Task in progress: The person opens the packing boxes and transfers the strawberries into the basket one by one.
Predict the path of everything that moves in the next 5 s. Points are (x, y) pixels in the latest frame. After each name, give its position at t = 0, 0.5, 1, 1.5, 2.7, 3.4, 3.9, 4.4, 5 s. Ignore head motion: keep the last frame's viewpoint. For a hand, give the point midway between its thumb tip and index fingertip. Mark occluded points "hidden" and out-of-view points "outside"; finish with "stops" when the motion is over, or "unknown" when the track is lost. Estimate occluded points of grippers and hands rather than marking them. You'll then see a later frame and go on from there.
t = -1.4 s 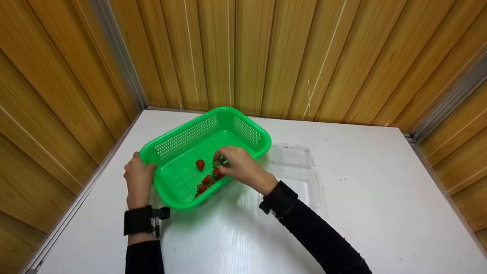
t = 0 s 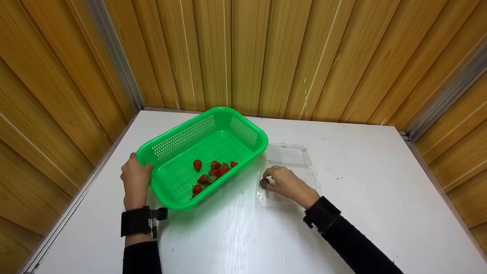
red strawberry: (264, 183) (265, 182) (265, 183) (266, 184) (269, 171) (262, 168) (237, 170) (215, 172) (211, 172)
right hand: (269, 185) (268, 188) (267, 188) (269, 189) (271, 177) (263, 174) (239, 176) (218, 178) (211, 177)

